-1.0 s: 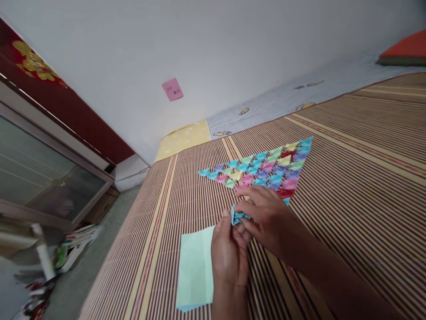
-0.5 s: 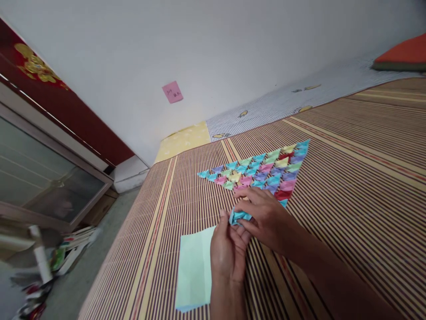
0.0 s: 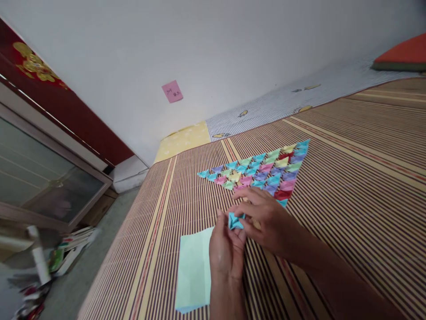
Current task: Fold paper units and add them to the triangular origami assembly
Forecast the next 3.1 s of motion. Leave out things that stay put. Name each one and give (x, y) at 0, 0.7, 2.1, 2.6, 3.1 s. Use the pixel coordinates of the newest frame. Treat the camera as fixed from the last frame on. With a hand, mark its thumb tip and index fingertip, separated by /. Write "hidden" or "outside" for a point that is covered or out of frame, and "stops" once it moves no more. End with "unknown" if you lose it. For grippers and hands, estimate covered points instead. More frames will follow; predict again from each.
folded blue origami unit: (236, 221) (232, 216) hidden (308, 140) (319, 142)
right hand: (243, 216)/(232, 218) (238, 209)/(239, 215) unknown

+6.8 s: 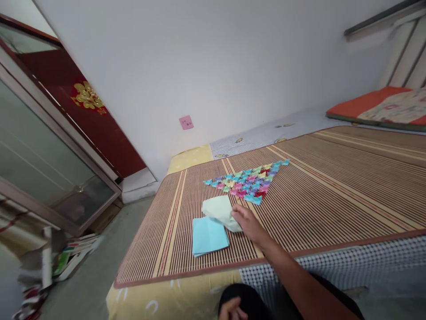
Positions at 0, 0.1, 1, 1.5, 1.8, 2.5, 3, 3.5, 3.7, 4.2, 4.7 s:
light green paper sheet: (221, 212) (227, 213) (233, 186) (223, 202) (227, 198) (218, 195) (236, 195) (240, 194) (239, 196) (234, 194) (231, 192)
right hand: (226, 211)/(225, 214) (236, 204)/(233, 210) (246, 181)/(246, 181) (234, 188)/(235, 190) (237, 185)/(236, 188) (234, 198)/(236, 204) (239, 187)/(242, 192) (242, 183)/(244, 186) (242, 183)/(243, 186) (238, 190)/(239, 194) (239, 189)/(239, 194)

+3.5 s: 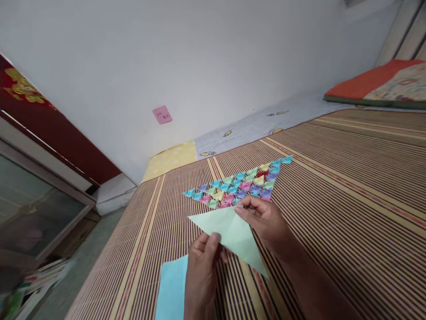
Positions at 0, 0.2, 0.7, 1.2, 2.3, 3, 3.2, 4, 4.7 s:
light green paper sheet: (232, 233) (230, 236) (223, 229) (217, 227) (211, 222) (221, 226) (216, 241) (226, 230) (223, 236)
left hand: (222, 231)/(227, 244) (230, 236)/(230, 248) (219, 231)/(220, 225) (208, 228)/(209, 225) (198, 230)/(194, 215) (192, 236)/(188, 223) (206, 233)/(200, 220) (208, 226)/(218, 248) (229, 232)/(216, 214)
right hand: (234, 209)/(236, 213) (234, 209)/(235, 212) (227, 221)/(229, 224) (228, 219)/(229, 225) (237, 208)/(236, 207) (241, 208)/(241, 208) (236, 216)/(235, 215) (229, 214)/(241, 225) (227, 217)/(231, 221)

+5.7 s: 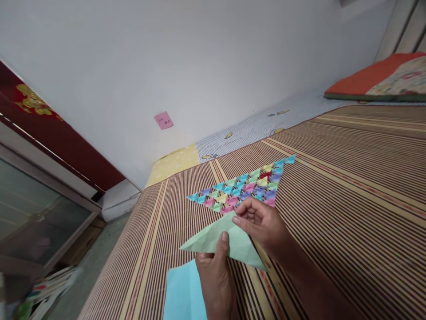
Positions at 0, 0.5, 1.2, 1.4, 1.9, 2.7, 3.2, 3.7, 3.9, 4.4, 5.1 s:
light green paper sheet: (222, 236) (228, 237) (219, 233) (208, 234) (195, 234) (211, 229) (214, 230) (215, 232) (214, 233) (217, 226) (237, 218)
left hand: (227, 230)/(223, 223) (213, 232)/(212, 229) (223, 237)/(221, 228) (211, 236)/(210, 234) (202, 235)/(202, 240) (215, 233)/(222, 242) (227, 234)/(222, 232) (230, 233)/(227, 235) (228, 232)/(226, 237) (231, 233)/(225, 233) (232, 234)/(234, 235)
right hand: (233, 218)/(237, 215) (236, 217)/(241, 226) (227, 232)/(229, 230) (227, 241)/(233, 244) (226, 249)/(236, 255) (227, 226)/(239, 236) (228, 223)/(236, 229) (230, 221)/(239, 226) (230, 221)/(233, 212) (234, 214)/(239, 224) (235, 220)/(234, 224)

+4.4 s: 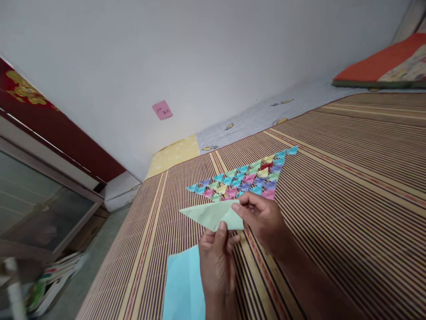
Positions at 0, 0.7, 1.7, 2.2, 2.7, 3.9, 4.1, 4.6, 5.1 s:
light green paper sheet: (216, 215) (236, 208) (224, 220) (223, 222) (223, 224) (224, 226) (224, 226) (237, 229) (244, 237)
left hand: (230, 222)/(224, 222) (230, 223)/(232, 224) (221, 220)/(219, 217) (228, 224)/(220, 217) (225, 220)/(226, 220) (227, 220)/(227, 218) (227, 221)/(226, 220) (247, 224)/(241, 220) (243, 233)/(240, 228)
right hand: (233, 204)/(238, 213) (234, 209)/(233, 213) (233, 223)/(246, 227) (231, 214)/(242, 228) (230, 219)/(241, 229) (234, 214)/(244, 227) (234, 215)/(243, 226) (235, 209)/(241, 222) (236, 216)/(243, 226)

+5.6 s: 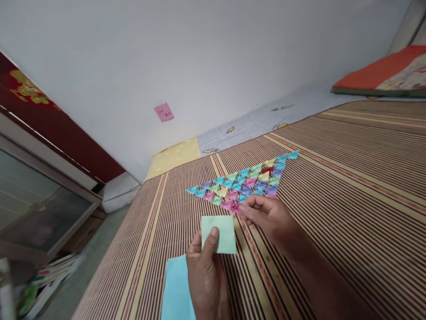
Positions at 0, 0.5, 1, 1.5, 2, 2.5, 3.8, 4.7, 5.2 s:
light green paper sheet: (219, 234) (211, 234) (237, 220) (229, 223) (225, 219) (226, 222) stops
left hand: (220, 225)/(213, 222) (213, 226)/(209, 226) (242, 234)/(240, 239) (240, 226)/(234, 224) (232, 228)/(225, 220) (239, 229)/(231, 223) (238, 227)/(229, 220) (241, 229)/(228, 218) (238, 229)/(231, 225)
right hand: (236, 207)/(242, 218) (233, 243)/(238, 250) (238, 209)/(241, 217) (234, 214)/(235, 219) (248, 215)/(238, 213) (240, 216)/(235, 213) (239, 222)/(235, 221) (239, 222)/(233, 220) (239, 223)/(236, 225)

